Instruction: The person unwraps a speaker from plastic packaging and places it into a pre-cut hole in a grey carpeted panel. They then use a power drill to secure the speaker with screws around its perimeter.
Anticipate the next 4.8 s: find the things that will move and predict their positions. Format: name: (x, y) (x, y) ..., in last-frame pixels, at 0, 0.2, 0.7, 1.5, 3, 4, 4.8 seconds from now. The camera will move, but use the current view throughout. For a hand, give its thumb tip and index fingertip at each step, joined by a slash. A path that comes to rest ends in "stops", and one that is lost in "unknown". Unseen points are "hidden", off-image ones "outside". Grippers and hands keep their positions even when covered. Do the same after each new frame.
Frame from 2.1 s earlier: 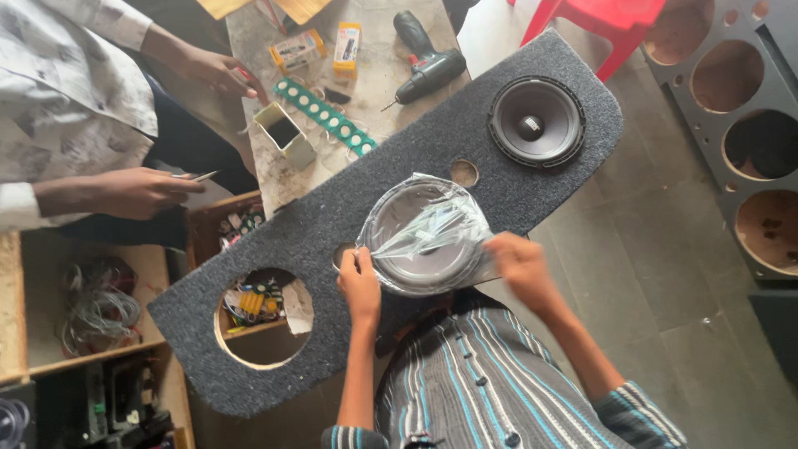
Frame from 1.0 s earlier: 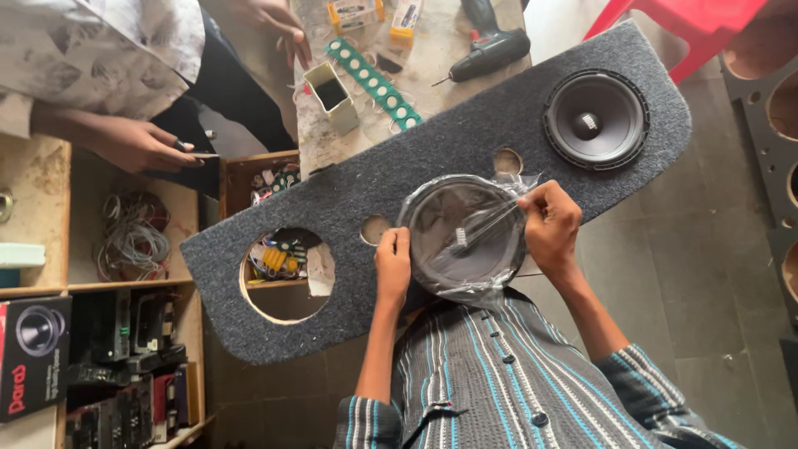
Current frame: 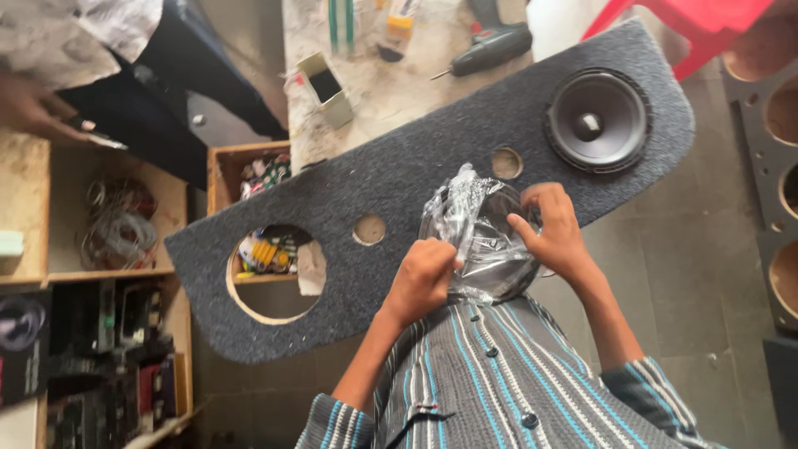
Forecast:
black round speaker: (481, 242) (484, 239) (486, 238) (514, 212) (412, 360) (292, 348) (332, 294)
clear plastic wrapper: (474, 232) (481, 236) (491, 244) (461, 290) hidden (489, 429) hidden
left hand: (453, 264)/(448, 266) (455, 280)/(442, 283) (479, 187)/(470, 180) (494, 155)/(465, 175) (320, 376)/(346, 372) (286, 330)/(306, 308) (279, 309)/(304, 286)
right hand: (515, 219)/(526, 203) (531, 195)/(530, 190) (561, 247)/(557, 248) (503, 318)/(502, 309) (441, 318)/(416, 309) (355, 375)/(329, 340) (322, 260)/(331, 233)

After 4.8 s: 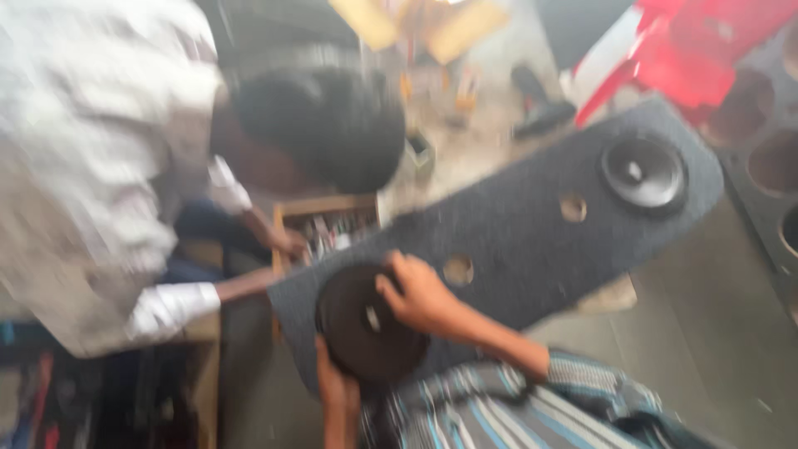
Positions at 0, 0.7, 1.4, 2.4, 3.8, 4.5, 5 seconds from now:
black round speaker: (372, 322) (373, 298) (380, 302) (385, 304) (398, 319) (403, 342) (396, 340)
left hand: (315, 341)/(336, 322) (326, 316)/(345, 310) (333, 323)/(353, 337) (341, 331)/(332, 330) (360, 347)/(337, 339) (362, 364)/(342, 379) (354, 368)/(334, 390)
right hand: (375, 281)/(382, 259) (392, 250)/(407, 258) (412, 261)/(412, 261) (413, 268)/(413, 258) (427, 278)/(424, 266) (424, 293)/(425, 279) (422, 299)/(426, 293)

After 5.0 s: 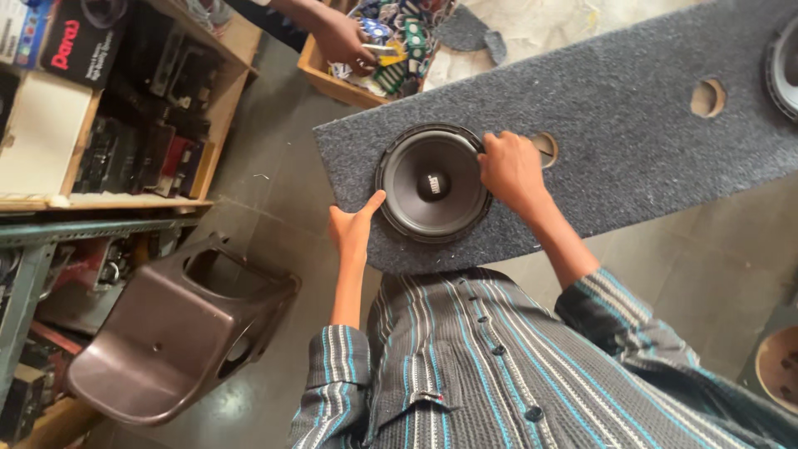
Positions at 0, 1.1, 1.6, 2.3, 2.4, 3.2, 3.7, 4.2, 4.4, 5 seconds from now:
black round speaker: (434, 183) (438, 174) (437, 179) (414, 171) (412, 172) (422, 180) (434, 174) (433, 180) (434, 180) (427, 183)
left hand: (381, 191)/(349, 203) (388, 177)/(373, 178) (383, 181)/(375, 182) (378, 181)/(371, 185) (378, 181)/(372, 184) (379, 180)/(371, 182) (383, 179)/(374, 183) (384, 184)/(374, 188) (387, 183)/(377, 187) (442, 68)/(442, 79)
right hand: (482, 155)/(491, 149) (493, 162)/(502, 164) (500, 158)/(502, 159) (484, 142)/(480, 163) (487, 137)/(483, 164) (511, 224)/(489, 178) (516, 175)/(511, 160) (495, 170)/(506, 168) (493, 170)/(504, 168) outside

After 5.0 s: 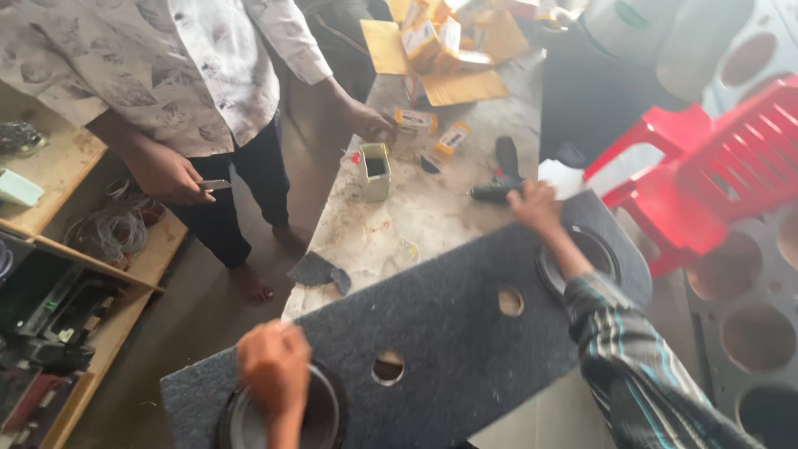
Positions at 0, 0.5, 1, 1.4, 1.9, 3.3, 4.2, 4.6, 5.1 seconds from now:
cordless power drill: (504, 178) (504, 176) (510, 209) (460, 321) (459, 333) outside outside outside (283, 412)
cream rectangular screw container: (375, 172) (382, 161) (393, 209) (395, 226) (393, 226) (395, 236) stops
small black screw: hidden hidden hidden hidden hidden (305, 408) (328, 382) (330, 378) (310, 384)
left hand: (285, 325)/(285, 334) (410, 182)/(386, 175) (375, 226)/(376, 219) (385, 230)/(397, 222) (390, 217)/(390, 219) (293, 410)/(304, 406) (322, 379)/(339, 377) (331, 389)/(342, 377) (294, 371)/(307, 374)
right hand: (510, 194)/(526, 184) (495, 171)/(529, 160) (491, 206)/(529, 192) (451, 313)/(498, 310) (472, 316)/(492, 297) outside outside/(330, 443) outside/(335, 426) (332, 446)/(346, 433)

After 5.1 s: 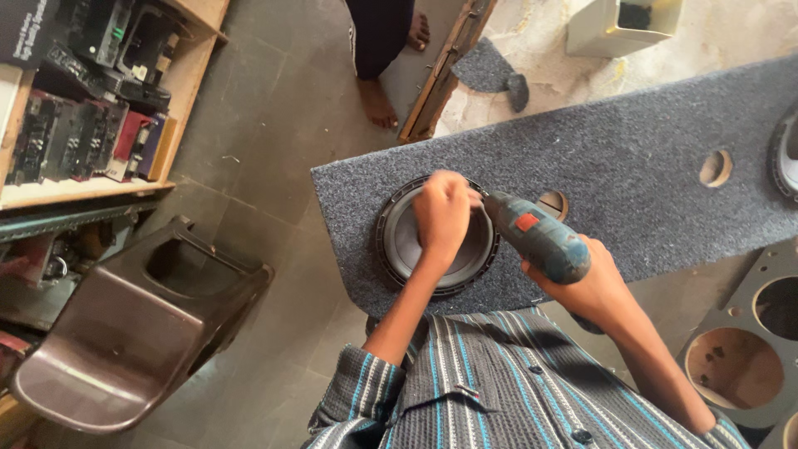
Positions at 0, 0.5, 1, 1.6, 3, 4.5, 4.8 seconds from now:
cordless power drill: (541, 239) (524, 277) (527, 284) (529, 287) (519, 259) (567, 184) (572, 165)
left hand: (457, 182)/(467, 188) (402, 128)/(387, 153) (410, 124)/(389, 150) (439, 173)/(389, 152) (439, 165)/(389, 146) (461, 142)/(413, 114) (459, 130)/(409, 100)
right hand: (526, 269)/(537, 259) (538, 279)/(536, 250) (549, 285)/(544, 268) (547, 293)/(548, 272) (527, 269)/(530, 240) (566, 223)/(574, 197) (571, 210)/(572, 183)

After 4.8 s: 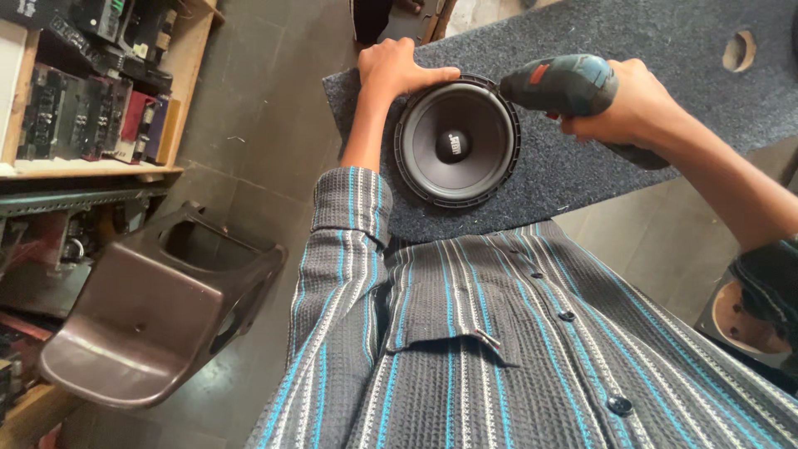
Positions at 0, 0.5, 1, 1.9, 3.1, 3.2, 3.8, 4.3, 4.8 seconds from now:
cordless power drill: (564, 86) (570, 78) (579, 77) (586, 80) (550, 40) (562, 47) (647, 207) (677, 195) (658, 197)
right hand: (567, 130)/(565, 106) (583, 122)/(582, 93) (594, 120)/(591, 91) (612, 117)/(609, 84) (581, 31)/(560, 20) (608, 42)/(583, 20) (640, 179)/(647, 168) (643, 207)/(650, 193) (629, 214)/(631, 198)

